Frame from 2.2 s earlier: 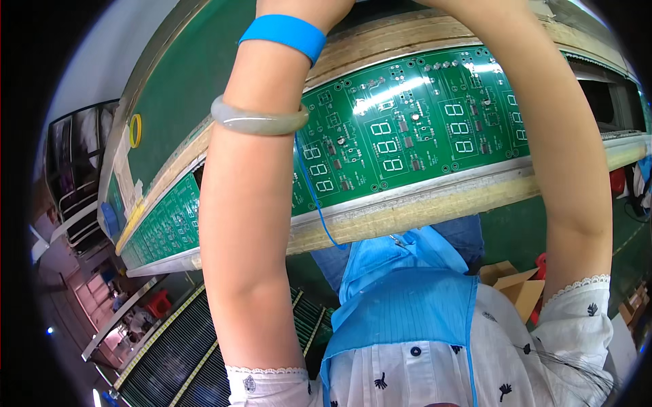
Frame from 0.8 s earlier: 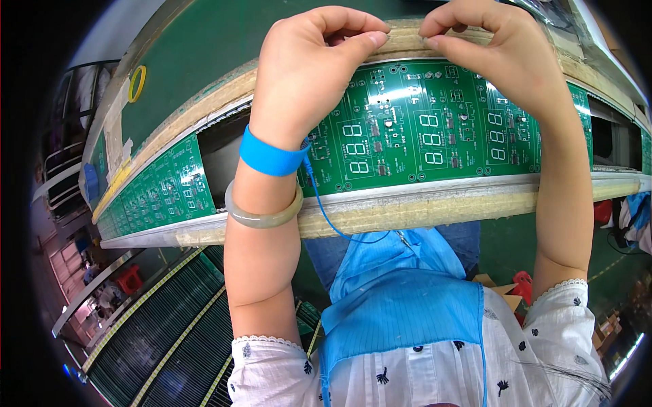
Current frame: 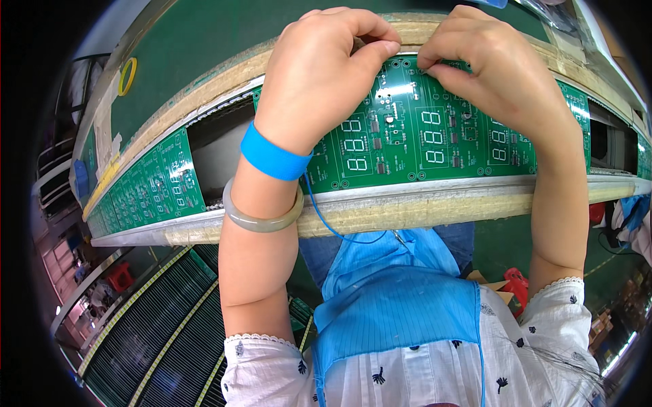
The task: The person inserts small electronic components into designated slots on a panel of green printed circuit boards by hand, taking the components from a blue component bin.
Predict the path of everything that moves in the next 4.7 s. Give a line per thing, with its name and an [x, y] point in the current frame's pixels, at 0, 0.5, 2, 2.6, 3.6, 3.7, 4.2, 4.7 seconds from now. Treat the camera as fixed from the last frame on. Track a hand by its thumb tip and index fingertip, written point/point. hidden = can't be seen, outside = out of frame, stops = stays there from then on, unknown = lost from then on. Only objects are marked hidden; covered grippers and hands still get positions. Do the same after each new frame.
small clear LED: [399, 45] [399, 50] [422, 69] hidden hidden hidden hidden hidden
small clear LED: hidden hidden hidden hidden hidden outside [368, 21] [363, 37]
small clear LED: hidden hidden hidden hidden hidden outside [334, 33] [337, 40]
left hand: [390, 44]/[387, 37] [387, 50]/[380, 45] [411, 64]/[406, 57] outside outside outside [319, 36]/[323, 27] [326, 43]/[329, 33]
right hand: [439, 75]/[432, 66] [434, 71]/[431, 65] [456, 34]/[452, 28] outside outside outside [372, 21]/[370, 12] [373, 36]/[359, 27]

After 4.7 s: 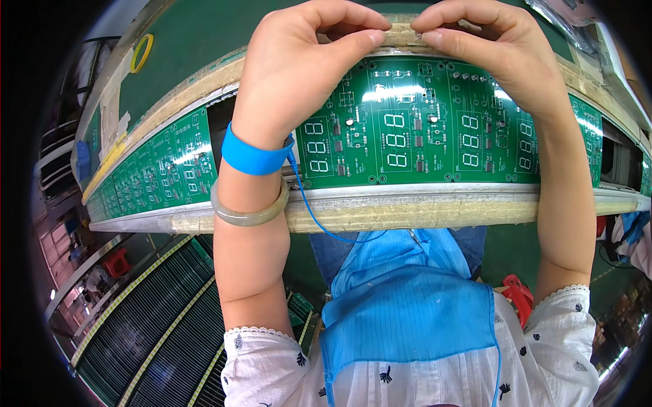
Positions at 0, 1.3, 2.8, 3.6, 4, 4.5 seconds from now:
small clear LED: [418, 36] [407, 69] [412, 70] hidden hidden hidden
small clear LED: [388, 34] [399, 65] [398, 68] [404, 71] hidden hidden
left hand: [378, 35]/[379, 26] [389, 64]/[387, 61] [382, 67]/[384, 56] [392, 65]/[390, 58] outside outside
right hand: [428, 37]/[414, 25] [420, 65]/[404, 29] [431, 64]/[411, 29] [431, 56]/[417, 29] outside outside

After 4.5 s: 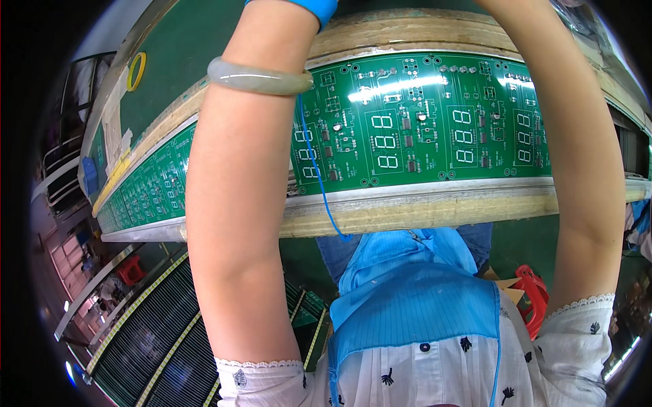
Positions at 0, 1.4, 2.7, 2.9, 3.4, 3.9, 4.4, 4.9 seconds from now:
small clear LED: hidden outside [369, 57] [367, 65] [369, 69] hidden hidden hidden
small clear LED: hidden [332, 10] [343, 42] [345, 43] [349, 51] [366, 68] [364, 72] [362, 74]
left hand: outside [310, 8]/outside [333, 41]/[338, 13] [333, 42]/[342, 15] [337, 50]/[346, 22] [355, 65]/[363, 33] [351, 70]/[365, 38] [349, 68]/[362, 50]
right hand: outside outside [377, 59]/[381, 48] [378, 66]/[382, 56] [383, 67]/[391, 61] [386, 47]/[393, 45] stops

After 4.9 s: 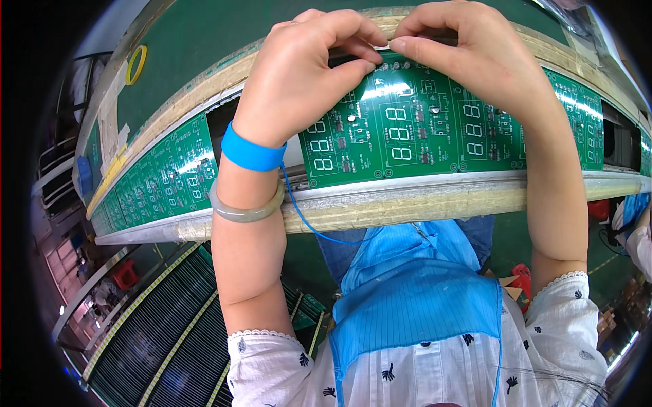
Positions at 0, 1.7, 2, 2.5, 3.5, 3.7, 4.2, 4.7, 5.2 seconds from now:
small clear LED: [389, 45] [383, 41] [361, 49] [336, 36] [373, 70] [372, 69] [371, 69] [372, 70] hidden
left hand: [366, 60]/[380, 43] [364, 45]/[374, 12] [345, 52]/[355, 32] [317, 43]/[317, 32] [362, 70]/[357, 66] unknown
right hand: [403, 45]/[409, 43] [394, 42]/[387, 41] [378, 57]/[372, 53] [363, 41]/[359, 41] [423, 16]/[425, 21] [422, 15]/[424, 21] [426, 15]/[426, 20] [425, 16]/[424, 18] [420, 17]/[421, 21]

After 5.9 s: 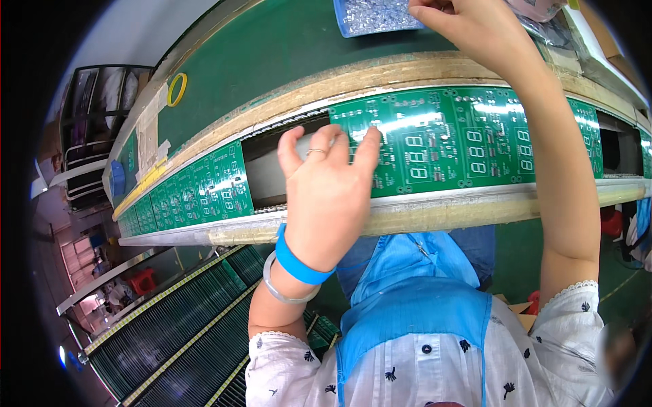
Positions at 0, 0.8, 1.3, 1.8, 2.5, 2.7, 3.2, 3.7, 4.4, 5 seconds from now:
green circuit board panel: [499, 138] [502, 157] stops
small clear LED: hidden hidden [410, 23] [418, 59] [412, 91] [414, 95] [405, 101] [401, 105] hidden hidden
small clear LED: hidden hidden [389, 25] [384, 67] [385, 74] [389, 78] [388, 81] [390, 83] [395, 101] [394, 97]
left hand: [357, 164]/[370, 130] [364, 9]/[365, 12] [377, 25]/[382, 22] [374, 68]/[380, 54] [379, 77]/[379, 59] [382, 80]/[382, 60] [384, 82]/[387, 64] [384, 84]/[385, 69] [388, 103]/[391, 92] [384, 103]/[386, 91]
right hand: [420, 6]/[422, 6] [414, 5]/[416, 5] [412, 20]/[410, 23] [423, 56]/[412, 49] [421, 89]/[418, 79] [421, 95]/[420, 86] [415, 100]/[414, 92] [412, 105]/[412, 94] [420, 84]/[425, 77] [418, 82]/[416, 78]

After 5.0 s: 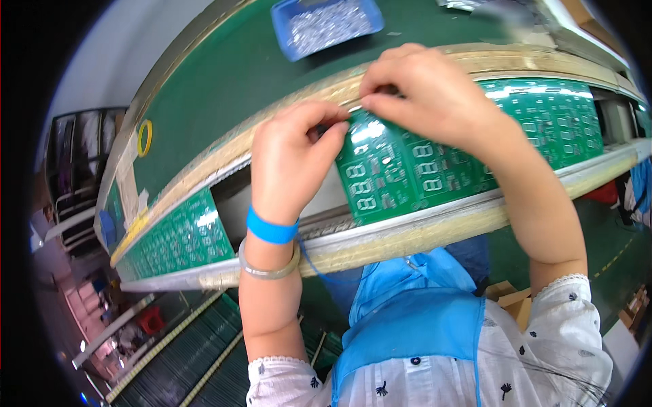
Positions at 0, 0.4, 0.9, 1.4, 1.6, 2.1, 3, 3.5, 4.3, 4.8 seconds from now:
small clear LED: hidden hidden hidden hidden hidden hidden [357, 95] [359, 104] [362, 122] [349, 128]
small clear LED: hidden hidden hidden hidden hidden hidden [323, 110] [328, 116] [334, 118] [325, 119]
left hand: [339, 130]/[340, 117] [319, 137]/[317, 128] [288, 46]/[286, 40] [294, 46]/[291, 40] [292, 43]/[288, 39] [268, 75]/[271, 64] [313, 120]/[315, 100] [318, 126]/[321, 108] [322, 122]/[326, 111] [314, 119]/[320, 107]
right hand: [370, 101]/[369, 95] [351, 110]/[354, 109] [306, 43]/[309, 40] [315, 46]/[317, 38] [310, 45]/[311, 38] [294, 47]/[303, 47] [369, 93]/[359, 83] [371, 101]/[360, 93] [372, 116]/[356, 100] [359, 125]/[336, 106]

